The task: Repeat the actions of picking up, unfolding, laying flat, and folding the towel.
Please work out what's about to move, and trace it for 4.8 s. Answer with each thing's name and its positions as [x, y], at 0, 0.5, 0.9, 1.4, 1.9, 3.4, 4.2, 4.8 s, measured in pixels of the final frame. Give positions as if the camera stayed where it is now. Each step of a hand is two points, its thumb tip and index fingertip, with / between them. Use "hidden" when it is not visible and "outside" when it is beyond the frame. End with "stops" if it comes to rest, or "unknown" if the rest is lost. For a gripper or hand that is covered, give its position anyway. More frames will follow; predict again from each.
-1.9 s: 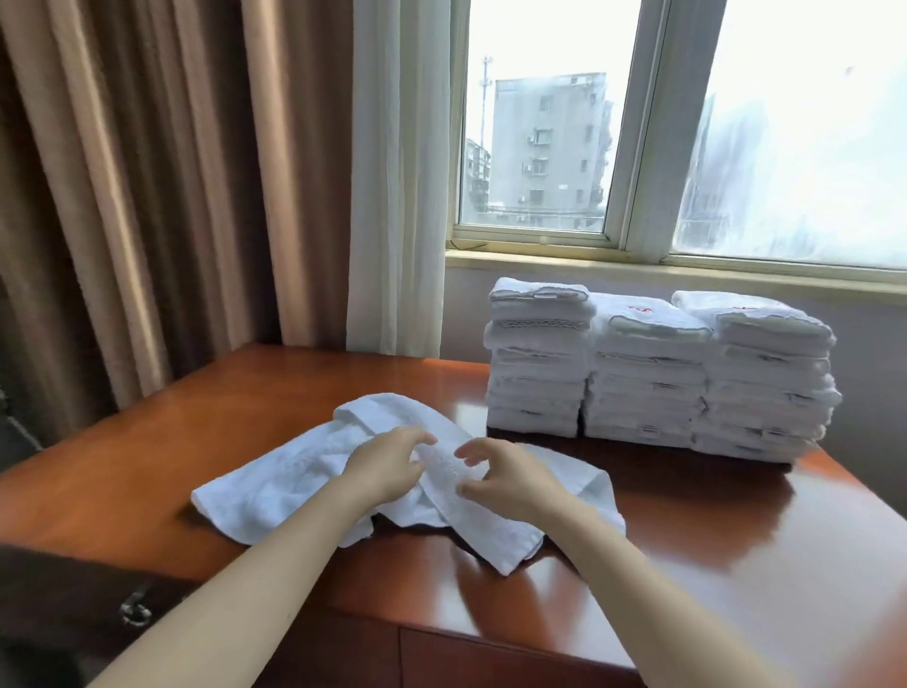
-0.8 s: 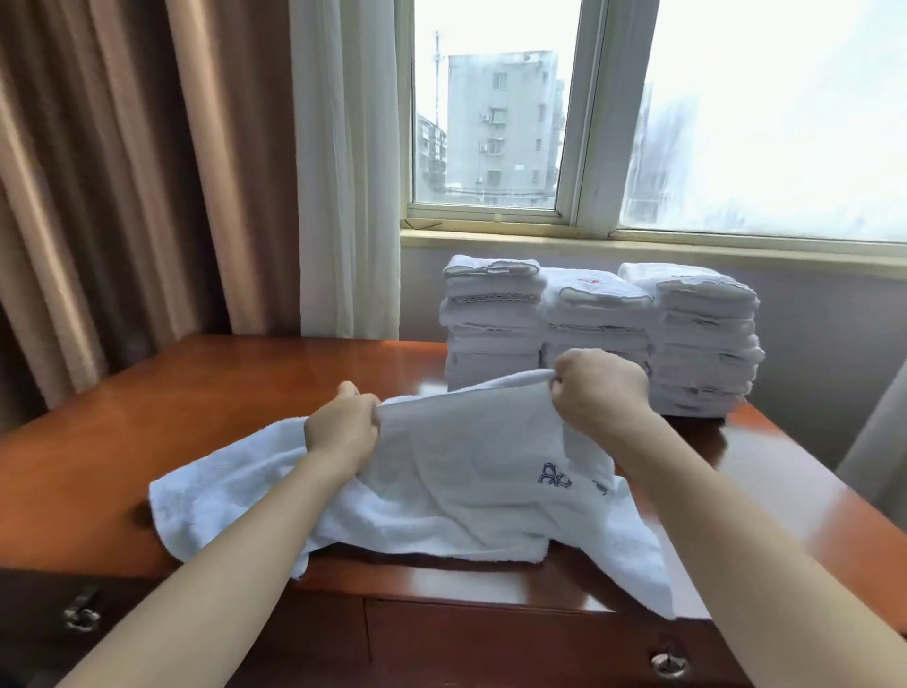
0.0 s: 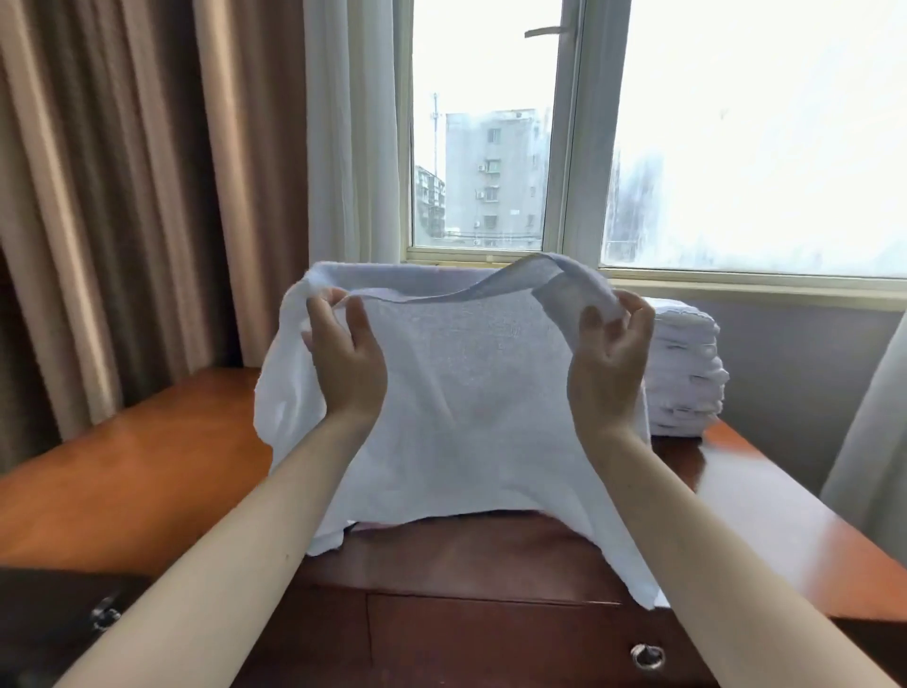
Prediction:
white towel with purple flower emblem: [461, 397] [398, 412] [421, 494] [424, 521] [432, 525] [447, 523] [438, 535] [434, 538]
left hand: [352, 296]/[349, 297] [278, 243]/[246, 211] [359, 384]/[340, 352] [374, 436]/[367, 408] [433, 447]/[443, 418] [432, 430]/[435, 427] [423, 491]/[426, 488] [430, 480]/[426, 482]
right hand: [594, 312]/[606, 297] [566, 282]/[638, 244] [536, 376]/[557, 369] [550, 410]/[538, 391] [539, 373]/[545, 375] [619, 426]/[613, 423] [646, 506]/[635, 509] [626, 507]/[633, 520]

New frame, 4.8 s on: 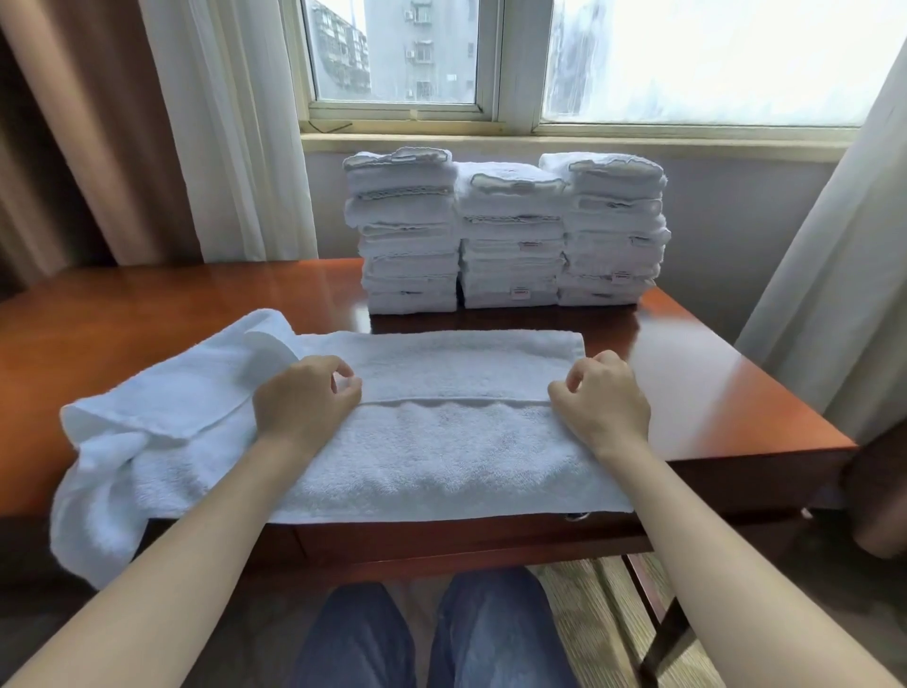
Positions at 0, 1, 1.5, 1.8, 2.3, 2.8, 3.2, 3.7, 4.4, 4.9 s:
white towel with purple flower emblem: [361, 433] [400, 413] [444, 414] [443, 405] [455, 412] [437, 426] [412, 428] [398, 390] [347, 394] [376, 389]
left hand: [352, 374]/[348, 377] [512, 351]/[509, 326] [570, 349]/[562, 328] [537, 354]/[546, 351] [366, 413]/[366, 375] [335, 391]/[312, 352] [274, 410]/[259, 369] [244, 348]/[249, 352] [114, 372]/[114, 358] [173, 368]/[168, 380]
right hand: [563, 379]/[569, 392] [534, 348]/[544, 323] [594, 345]/[608, 319] [595, 340]/[604, 314] [400, 348]/[400, 307] [391, 371]/[382, 306] [274, 395]/[237, 354] [268, 269]/[256, 265] [206, 309]/[185, 284] [210, 380]/[211, 376]

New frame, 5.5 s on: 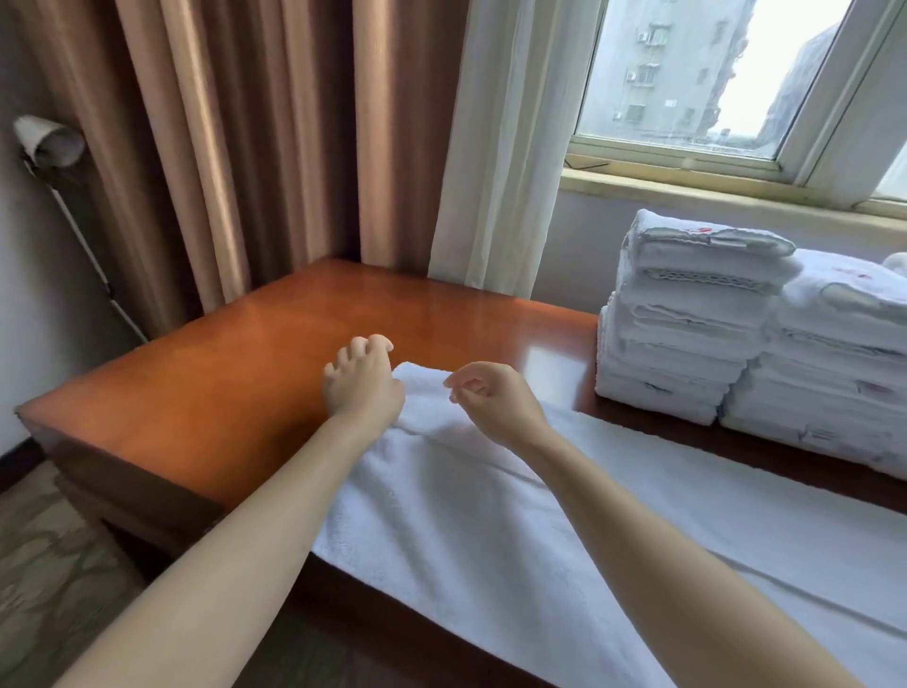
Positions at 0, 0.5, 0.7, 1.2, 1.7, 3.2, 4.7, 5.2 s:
white towel with purple flower emblem: [595, 532] [626, 563] [624, 566] [620, 570] [625, 565] [611, 517] [656, 536] [633, 483]
left hand: [382, 374]/[386, 348] [513, 417]/[496, 383] [497, 406]/[461, 374] [410, 383]/[389, 371] [389, 369]/[390, 325] [429, 423]/[443, 415] [352, 401]/[369, 407] [393, 359]/[405, 375]
right hand: [463, 390]/[443, 390] [556, 438]/[555, 410] [549, 436]/[551, 406] [552, 438]/[551, 408] [551, 441]/[550, 415] [508, 442]/[499, 415] [614, 449]/[607, 450] [595, 402]/[586, 408]

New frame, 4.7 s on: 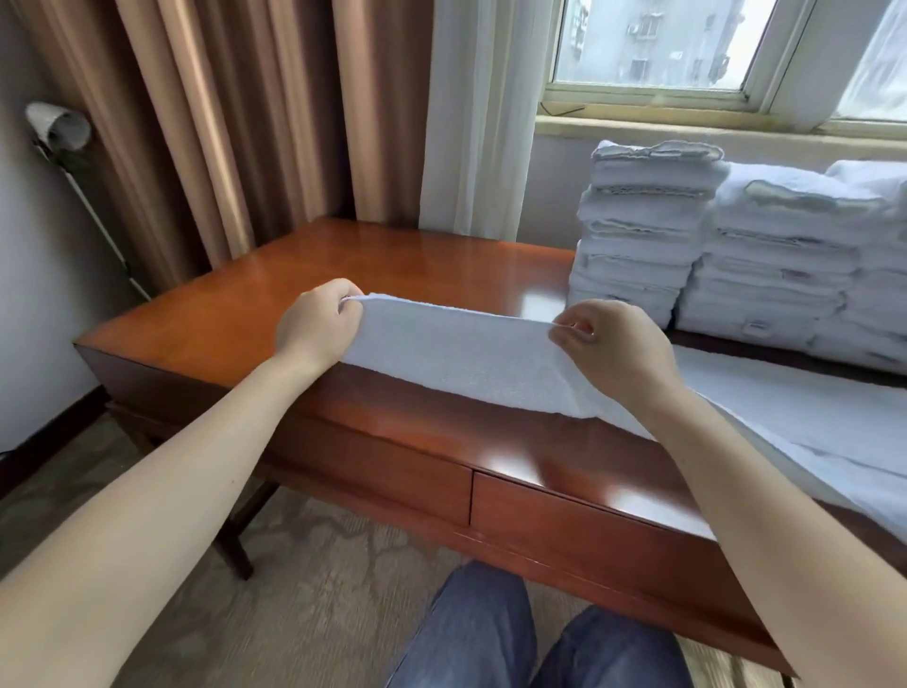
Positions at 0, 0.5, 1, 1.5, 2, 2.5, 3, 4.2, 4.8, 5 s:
white towel with purple flower emblem: [595, 390] [590, 369] [571, 371] [575, 373] [578, 378] [539, 367] [514, 354] [526, 359] [556, 363] [538, 358]
left hand: [346, 302]/[361, 310] [382, 281]/[394, 295] [364, 296]/[382, 270] [504, 321]/[507, 323] [504, 332]/[487, 310] [466, 321]/[475, 325] [630, 372]/[651, 360] [685, 389]/[691, 364] [455, 325]/[454, 311] [385, 316]/[379, 301]
right hand: [559, 324]/[555, 327] [557, 306]/[551, 313] [552, 318]/[550, 323] [558, 320]/[550, 328] [603, 357]/[580, 348] [572, 364]/[554, 376] [705, 402]/[662, 377] [696, 388]/[711, 359] [505, 331]/[507, 305] [439, 324]/[442, 301]

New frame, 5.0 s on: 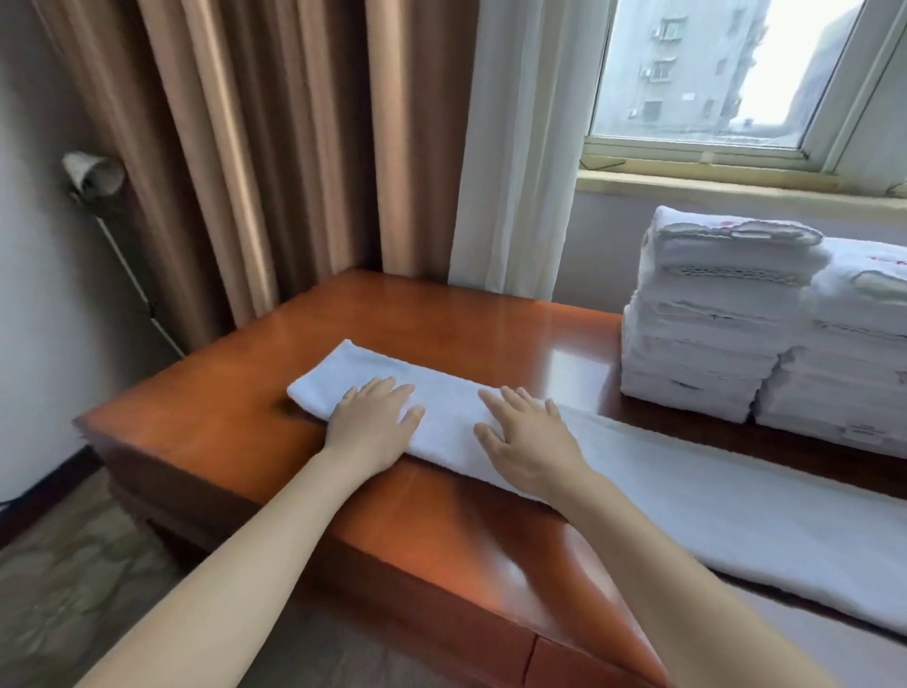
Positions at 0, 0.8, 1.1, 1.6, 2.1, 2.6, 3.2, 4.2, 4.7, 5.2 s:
white towel with purple flower emblem: [595, 461] [550, 450] [559, 450] [633, 475] [672, 489] [681, 494] [671, 491] [641, 480] [649, 485] [638, 474]
left hand: [417, 402]/[409, 380] [327, 381]/[316, 386] [355, 349]/[341, 333] [506, 351]/[505, 331] [566, 406]/[574, 385] [601, 449]/[610, 416] [517, 399]/[518, 382] [870, 563]/[869, 515] outside [862, 458]/[847, 388]
right hand: [480, 419]/[482, 387] [433, 413]/[436, 387] [442, 418]/[436, 395] [507, 435]/[526, 404] [542, 440]/[546, 403] [661, 416]/[647, 380] [535, 432]/[560, 398] outside outside [847, 423]/[854, 385]

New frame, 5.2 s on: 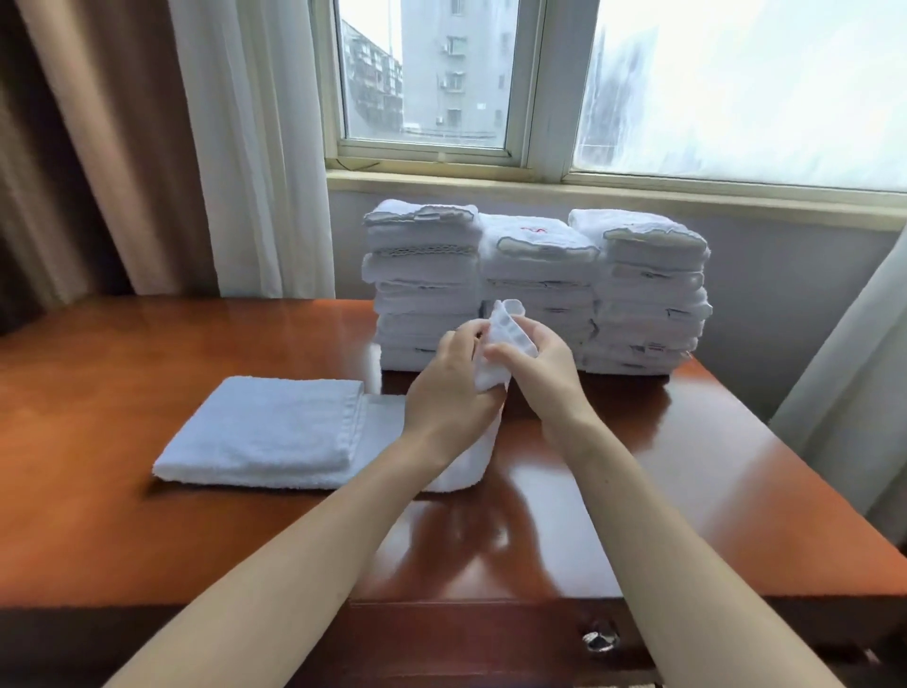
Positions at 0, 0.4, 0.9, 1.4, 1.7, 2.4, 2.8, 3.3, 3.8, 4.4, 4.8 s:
white towel with purple flower emblem: [354, 433] [325, 433] [289, 430] [265, 422] [260, 423] [276, 450] [319, 466] [341, 482] [375, 456] [533, 280] [569, 145]
left hand: [502, 373]/[487, 323] [363, 326]/[341, 289] [238, 386]/[200, 346] [154, 402]/[154, 387] [141, 429]/[176, 384] [249, 413]/[246, 391] [296, 432]/[269, 400] [284, 462]/[285, 419] [333, 415]/[371, 435] [481, 254]/[488, 195] [534, 116]/[539, 81]
right hand: [487, 349]/[496, 321] [340, 322]/[355, 285] [280, 371]/[282, 346] [261, 410]/[286, 387] [256, 414]/[273, 381] [328, 395]/[331, 400] [354, 421]/[373, 387] [371, 472]/[371, 411] [417, 434]/[397, 369] [596, 275]/[573, 204] [618, 133]/[602, 87]

